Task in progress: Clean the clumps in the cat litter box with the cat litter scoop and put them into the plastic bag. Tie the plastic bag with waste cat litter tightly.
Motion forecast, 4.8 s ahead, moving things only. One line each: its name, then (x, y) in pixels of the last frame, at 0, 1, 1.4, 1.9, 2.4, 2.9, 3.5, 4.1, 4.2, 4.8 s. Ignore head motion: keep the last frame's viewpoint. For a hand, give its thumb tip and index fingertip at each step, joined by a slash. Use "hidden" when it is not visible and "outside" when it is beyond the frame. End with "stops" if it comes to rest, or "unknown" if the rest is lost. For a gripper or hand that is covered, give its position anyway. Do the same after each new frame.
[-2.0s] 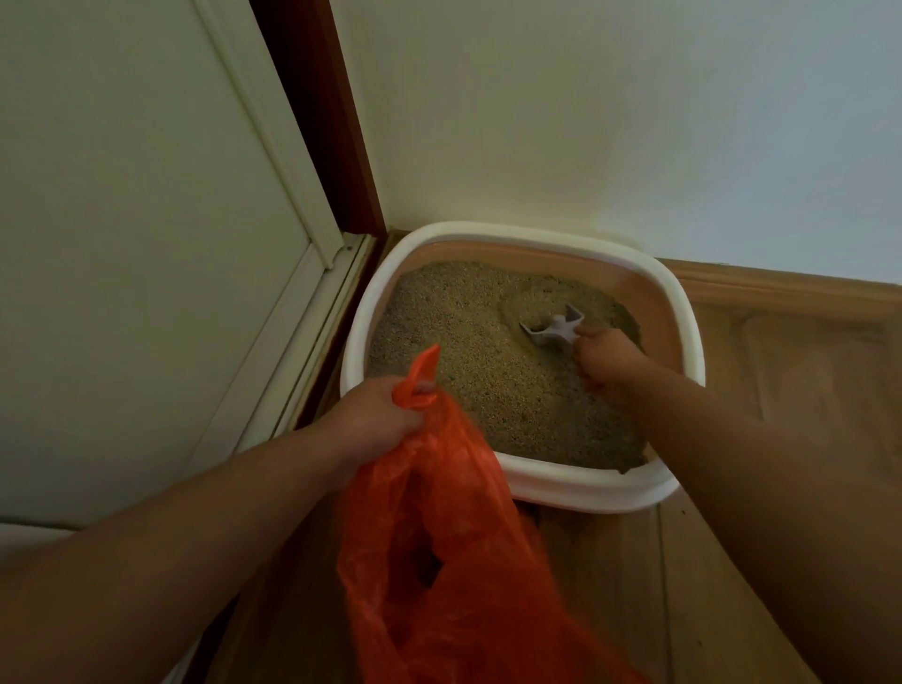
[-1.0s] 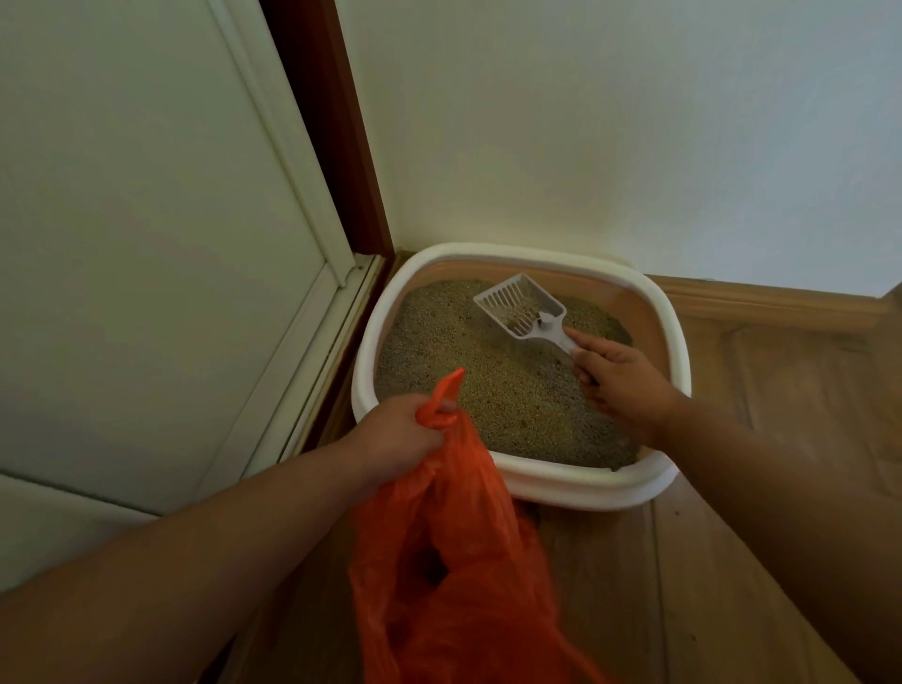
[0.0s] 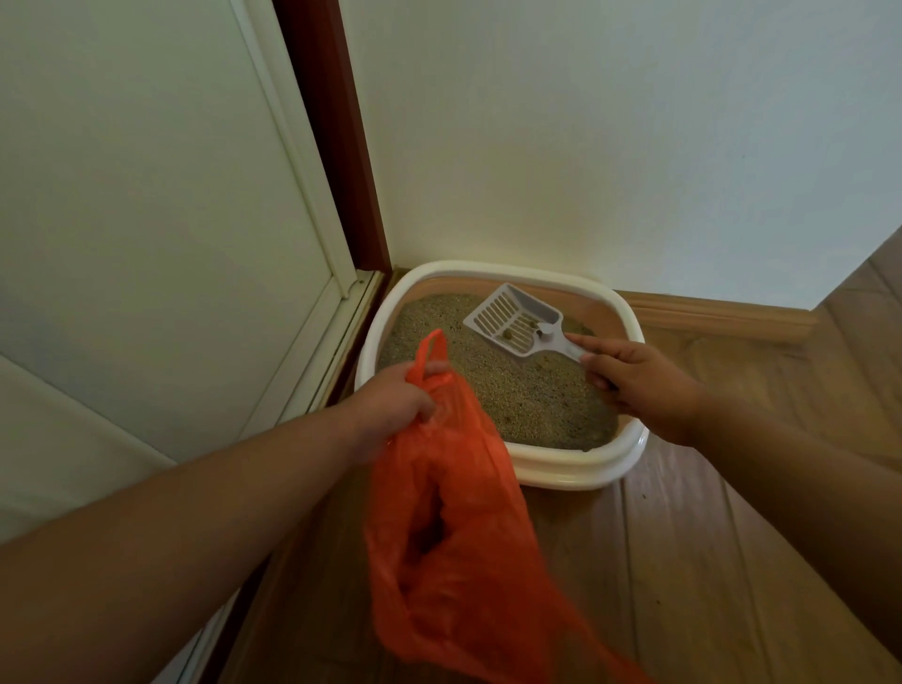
grey slotted litter scoop: (533, 329) (482, 473) (461, 484) (513, 377) (571, 420) (576, 423) (867, 109) stops
red plastic bag: (458, 536) (469, 524) (469, 524) (445, 531) (446, 528) (449, 525) (450, 522) (458, 527) (468, 524) (568, 409)
left hand: (426, 426)/(452, 370) (414, 406)/(453, 349) (417, 404)/(455, 347) (396, 409)/(428, 363) (409, 414)/(441, 369) (421, 410)/(455, 367) (427, 406)/(460, 364) (478, 364)/(486, 378) (493, 350)/(490, 383) (521, 204)/(550, 227)
right hand: (584, 357)/(562, 336) (523, 428)/(503, 437) (494, 422)/(504, 431) (589, 364)/(554, 368) (609, 413)/(600, 411) (611, 418)/(628, 393) (556, 603)/(584, 586) (557, 477)/(557, 475) (539, 443)/(535, 424) (612, 241)/(636, 195)

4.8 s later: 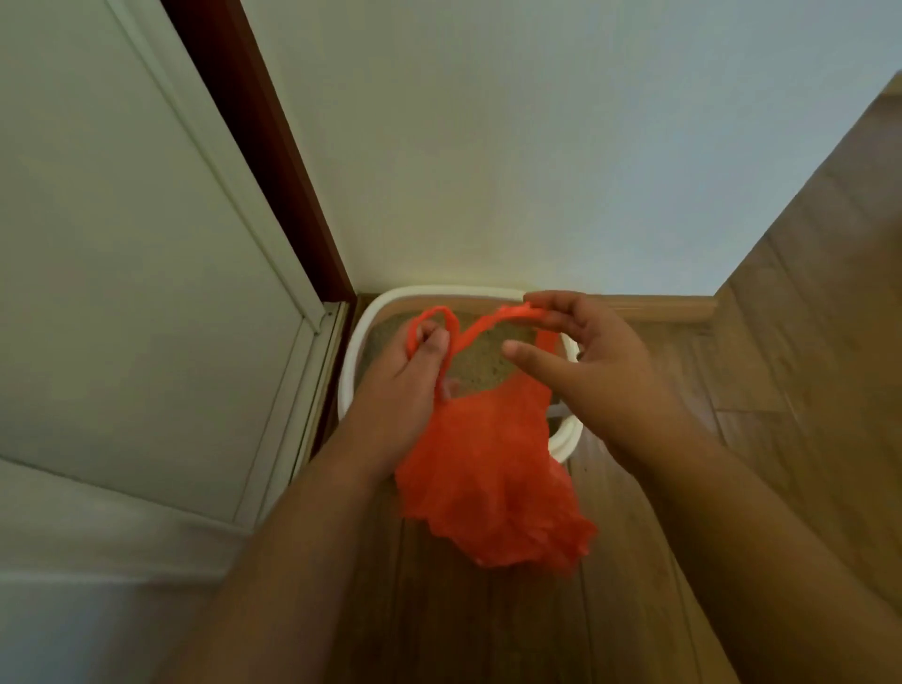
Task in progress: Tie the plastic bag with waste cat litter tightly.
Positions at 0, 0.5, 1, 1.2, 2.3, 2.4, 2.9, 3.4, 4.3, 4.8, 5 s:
red plastic bag: (486, 465) (497, 494) (501, 491) (516, 491) (540, 458) (553, 463) (548, 472) (511, 434) stops
left hand: (444, 324)/(466, 337) (486, 332)/(493, 305) (493, 341)/(514, 323) (446, 302)/(465, 312) (526, 373)/(534, 356) (535, 393)/(535, 424) (468, 309)/(487, 341) (414, 305)/(444, 310) (487, 314)/(512, 297) (513, 346)/(528, 280) (513, 333)/(476, 285)
right hand: (505, 350)/(522, 307) (544, 303)/(522, 309) (534, 312)/(504, 317) (584, 292)/(555, 301) (546, 294)/(524, 308) (578, 271)/(554, 281) (588, 316)/(570, 275) (593, 344)/(580, 305) (530, 314)/(526, 320) (496, 329)/(476, 361) (510, 310)/(486, 357)

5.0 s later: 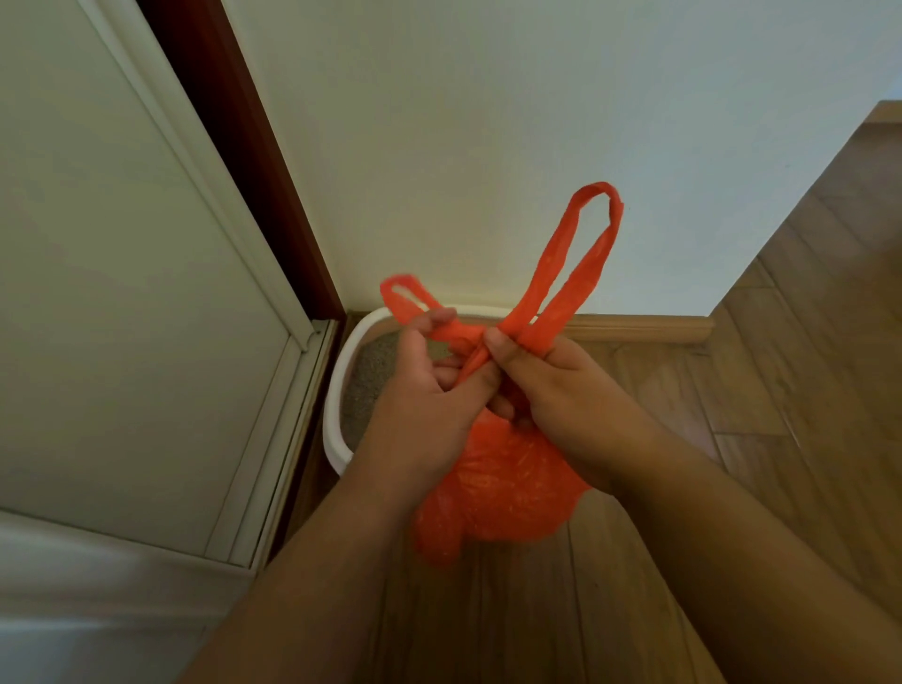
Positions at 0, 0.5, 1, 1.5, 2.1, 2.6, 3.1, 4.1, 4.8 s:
red plastic bag: (500, 468) (500, 473) (506, 472) (498, 479) (508, 463) (510, 456) (508, 445) (490, 398) (481, 467)
left hand: (500, 353)/(461, 301) (487, 351)/(492, 395) (467, 342)/(491, 345) (512, 405)/(522, 387) (460, 377)/(499, 360) (488, 385)/(485, 336) (451, 325)/(451, 366) (416, 309)/(426, 330) (421, 313)/(419, 297)
right hand: (496, 328)/(472, 377) (498, 328)/(462, 345) (497, 332)/(474, 369) (515, 321)/(523, 365) (482, 403)/(524, 396) (492, 387)/(528, 382) (551, 288)/(550, 348) (534, 376)/(549, 323) (460, 363)/(459, 341)

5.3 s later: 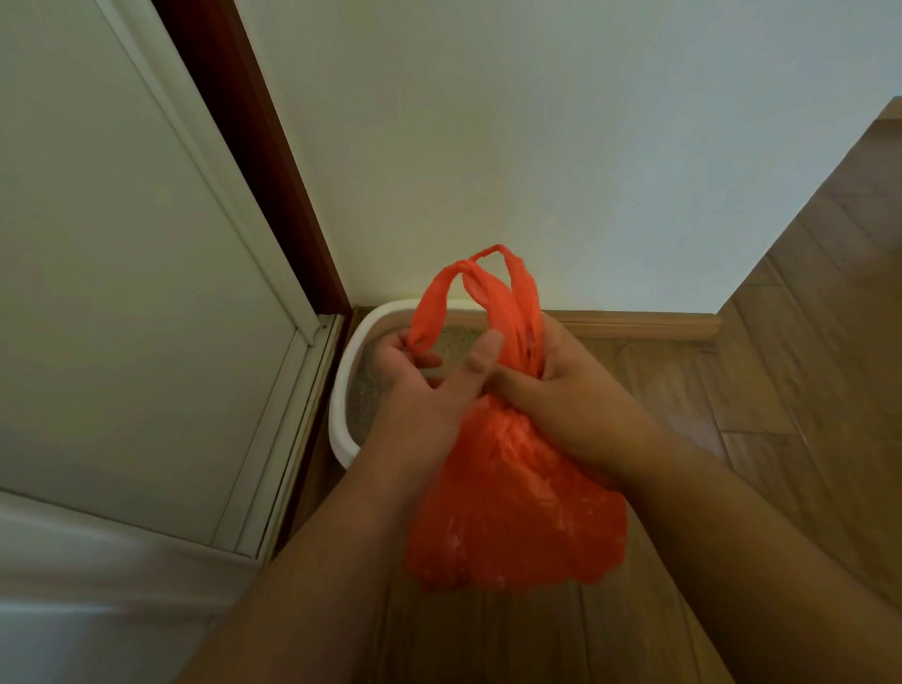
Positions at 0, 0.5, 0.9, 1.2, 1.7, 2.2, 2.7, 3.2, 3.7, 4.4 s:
red plastic bag: (510, 479) (537, 468) (528, 476) (515, 468) (531, 469) (518, 451) (517, 448) (494, 423) (482, 423) (472, 408)
left hand: (496, 334)/(431, 320) (509, 359)/(522, 360) (492, 342)/(520, 353) (504, 364)/(528, 330) (499, 355)/(518, 333) (497, 345)/(495, 327) (493, 343)/(500, 322) (487, 336)/(476, 317) (475, 335)/(468, 324) (466, 328)/(461, 309)
right hand: (473, 357)/(481, 334) (528, 311)/(492, 342) (498, 352)/(481, 369) (511, 391)/(484, 388) (505, 321)/(477, 338) (514, 318)/(506, 338) (515, 318)/(501, 318) (503, 352)/(480, 343) (509, 354)/(512, 355) (498, 366)/(488, 358)

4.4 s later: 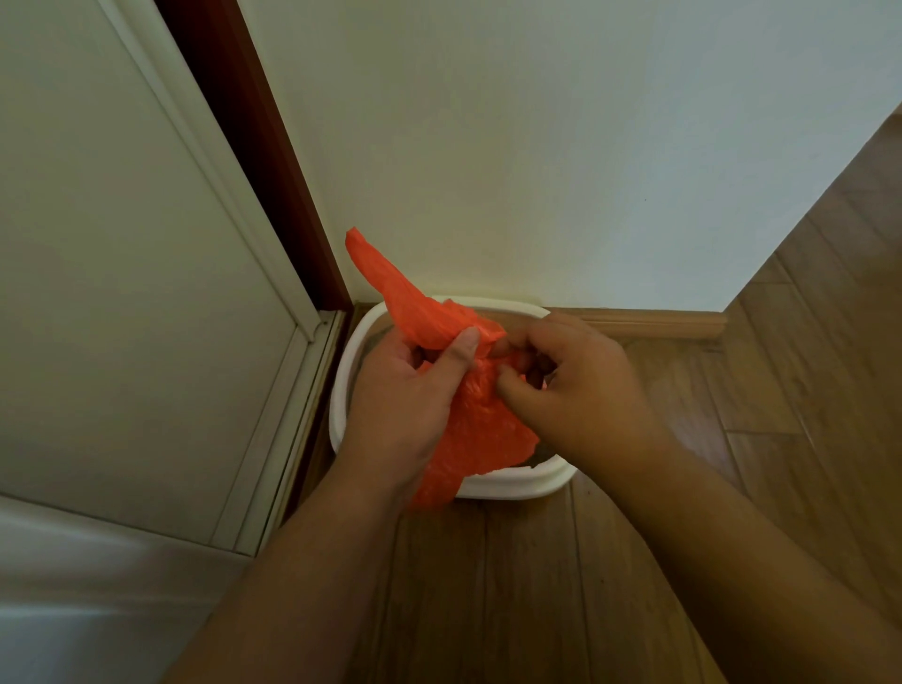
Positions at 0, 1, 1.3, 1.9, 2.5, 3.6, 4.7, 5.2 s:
red plastic bag: (475, 409) (491, 420) (477, 413) (477, 420) (467, 416) (476, 421) (447, 424) (451, 432)
left hand: (469, 327)/(465, 308) (467, 325)/(466, 330) (460, 317)/(466, 337) (473, 330)/(485, 341) (420, 306)/(434, 313) (418, 328)/(425, 321) (368, 309)/(373, 304) (408, 308)/(417, 303)
right hand: (502, 366)/(492, 358) (519, 358)/(520, 362) (493, 366)/(487, 361) (494, 366)/(480, 363) (492, 352)/(487, 371) (493, 363)/(503, 377) (503, 429)/(512, 394) (440, 414)/(464, 390)

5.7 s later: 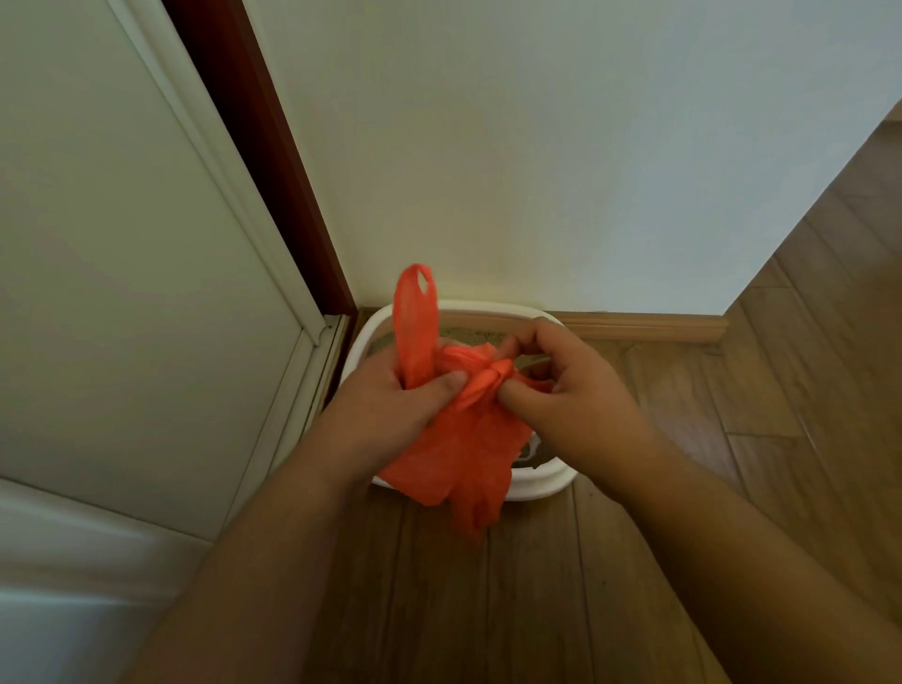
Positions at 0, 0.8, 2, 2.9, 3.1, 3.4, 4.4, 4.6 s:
red plastic bag: (458, 430) (459, 427) (468, 439) (464, 454) (454, 449) (490, 427) (494, 406) (491, 397)
left hand: (474, 358)/(473, 342) (429, 347)/(407, 294) (422, 371)/(445, 328) (447, 378)/(468, 351) (442, 347)/(408, 315) (477, 389)/(454, 276) (494, 406)/(474, 351) (491, 376)/(481, 338)
right hand: (498, 377)/(496, 361) (504, 380)/(504, 357) (515, 399)/(516, 377) (457, 452)/(471, 422) (487, 421)/(490, 398) (486, 386)/(526, 328) (481, 364)/(494, 320) (482, 348)/(496, 305)

